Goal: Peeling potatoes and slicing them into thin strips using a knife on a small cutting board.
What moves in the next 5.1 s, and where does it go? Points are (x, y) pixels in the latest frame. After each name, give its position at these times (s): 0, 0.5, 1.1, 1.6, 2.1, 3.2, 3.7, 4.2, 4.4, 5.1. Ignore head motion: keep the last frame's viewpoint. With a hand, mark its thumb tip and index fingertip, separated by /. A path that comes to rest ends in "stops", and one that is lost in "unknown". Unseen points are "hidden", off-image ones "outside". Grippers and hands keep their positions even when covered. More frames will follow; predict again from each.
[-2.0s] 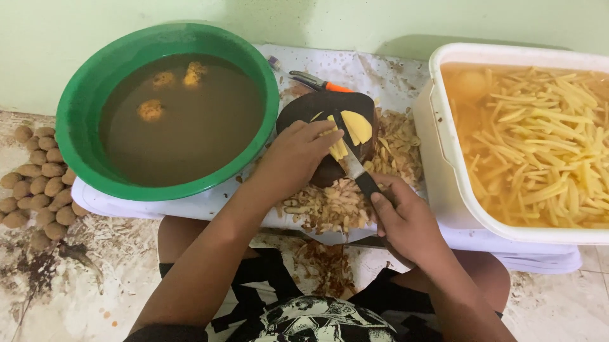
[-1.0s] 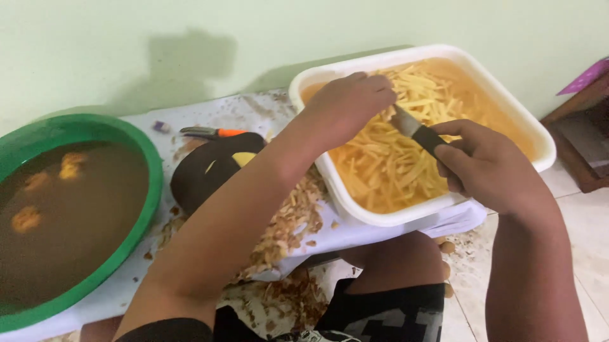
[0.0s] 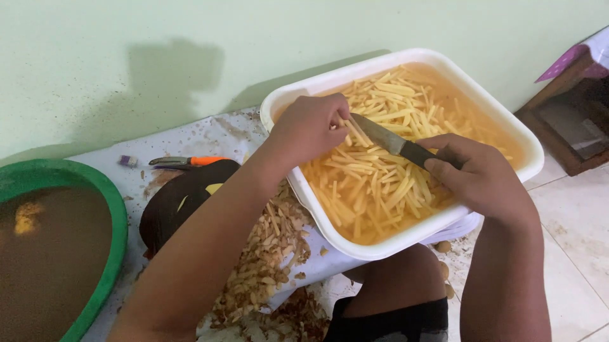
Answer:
black-handled kitchen knife: (397, 144) (417, 121) (429, 114) (451, 107) (450, 107) (461, 100) (461, 100) (454, 102) (449, 103) (457, 101)
left hand: (339, 132)/(342, 120) (366, 206)/(381, 127) (361, 172)/(371, 147) (377, 112)/(407, 93) (369, 167)/(384, 120) (396, 115)/(416, 66) (366, 120)/(401, 107) (355, 203)/(395, 165) (357, 192)/(377, 173) (384, 131)/(390, 101)
right hand: (435, 169)/(422, 151) (447, 158)/(443, 136) (455, 156)/(456, 128) (472, 148)/(475, 123) (472, 149)/(473, 124) (480, 143)/(484, 119) (480, 144)/(484, 119) (473, 143)/(476, 119) (468, 142)/(471, 119) (475, 142)/(478, 118)

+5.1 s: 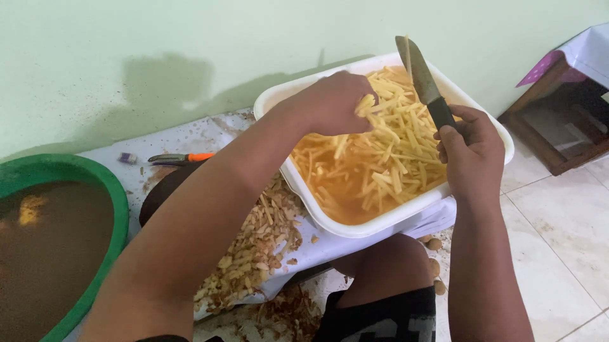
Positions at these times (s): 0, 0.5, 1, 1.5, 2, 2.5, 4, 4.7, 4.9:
black-handled kitchen knife: (430, 95) (427, 97) (424, 98) (426, 97) (426, 98) (425, 97) (206, 243) stops
large potato slice: (212, 185) (212, 185) (212, 185) (212, 185) (217, 190) (220, 194) (184, 235) stops
left hand: (364, 126)/(369, 98) (372, 123)/(368, 101) (385, 105)/(372, 81) (344, 202)/(347, 198) (319, 151)/(351, 150) (206, 193)/(220, 189) (193, 253)/(180, 238) (191, 254)/(177, 229) (191, 252)/(177, 231)
right hand: (449, 133)/(450, 110) (447, 134)/(449, 112) (445, 138)/(446, 113) (448, 136)/(449, 111) (448, 137)/(450, 112) (447, 134)/(453, 112) (246, 286)/(232, 253) (241, 284)/(228, 247) (245, 287)/(229, 249)

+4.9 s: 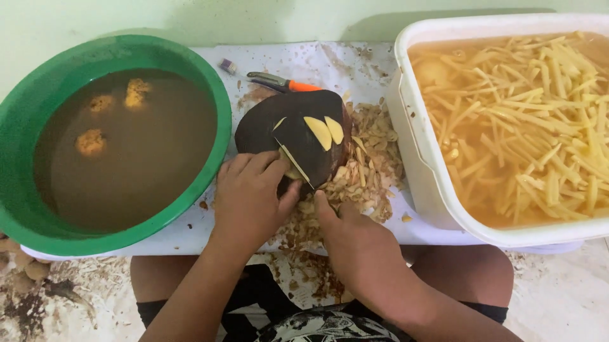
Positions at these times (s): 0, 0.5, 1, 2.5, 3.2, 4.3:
black-handled kitchen knife: (304, 177) (317, 175) (313, 188) (311, 185) (305, 177) (309, 181)
right hand: (333, 235)/(323, 192) (338, 235)/(337, 192) (340, 243)/(334, 202) (337, 238)/(335, 199) (335, 231)/(328, 193) (338, 241)/(333, 197)

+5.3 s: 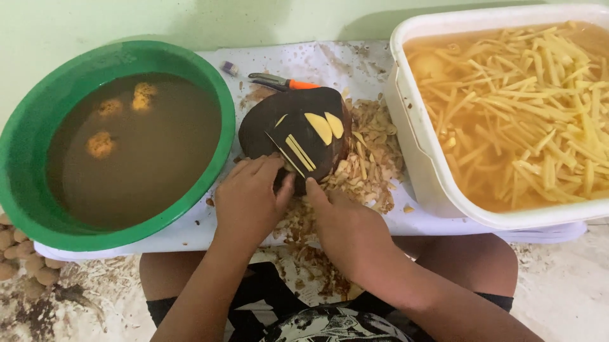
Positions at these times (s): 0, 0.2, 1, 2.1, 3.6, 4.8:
black-handled kitchen knife: (295, 166) (302, 162) (303, 180) (304, 159) (366, 159) (321, 186)
half-moon potato slice: (320, 127) (320, 127) (320, 127) (320, 127) (325, 131) (284, 165)
left hand: (284, 179)/(279, 162) (292, 177)/(280, 165) (282, 181)/(278, 166) (291, 169)/(287, 165) (311, 124)/(321, 125) (288, 181)/(279, 167)
right hand: (323, 217)/(315, 179) (332, 210)/(321, 175) (330, 230)/(324, 192) (343, 198)/(322, 163) (381, 203)/(385, 182) (347, 229)/(340, 196)

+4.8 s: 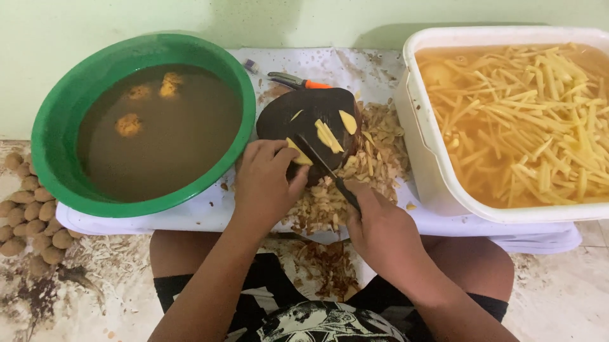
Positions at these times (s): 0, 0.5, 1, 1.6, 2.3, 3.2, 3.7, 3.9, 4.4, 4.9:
black-handled kitchen knife: (332, 175) (326, 176) (327, 177) (327, 175) (316, 165) (321, 172) (312, 158) (322, 166) (318, 170) (308, 156)
right hand: (355, 217)/(350, 184) (346, 219)/(344, 188) (346, 219)/(344, 187) (348, 222)/(348, 190) (345, 206)/(330, 172) (342, 216)/(342, 183) (340, 205)/(331, 170) (341, 202)/(337, 170) (340, 212)/(339, 179) (332, 192)/(326, 163)

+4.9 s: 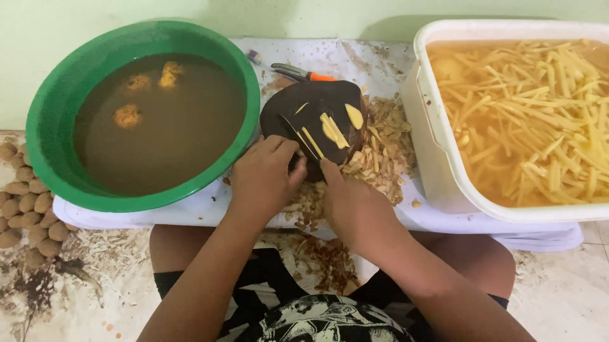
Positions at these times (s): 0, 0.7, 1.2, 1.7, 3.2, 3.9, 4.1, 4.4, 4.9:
black-handled kitchen knife: (310, 152) (330, 150) (361, 153) (348, 163) (338, 169) (348, 160) (352, 156) (349, 169) (338, 165)
small bundle of thin potato strips: (334, 130) (334, 130) (331, 136) (323, 136) (315, 140) (319, 141) (316, 136) (316, 138) (311, 136)
left hand: (302, 161)/(295, 151) (307, 164)/(304, 154) (311, 156)/(305, 144) (312, 153)/(306, 140) (311, 153)/(309, 126) (314, 153)/(322, 134) (312, 153)/(312, 133) (309, 155)/(306, 132) (311, 152)/(304, 132)
right hand: (334, 189)/(328, 159) (356, 193)/(350, 161) (386, 180)/(378, 167) (375, 188)/(361, 175) (357, 194)/(350, 177) (366, 185)/(364, 168) (380, 182)/(373, 166) (377, 196)/(367, 185) (366, 191)/(357, 183)

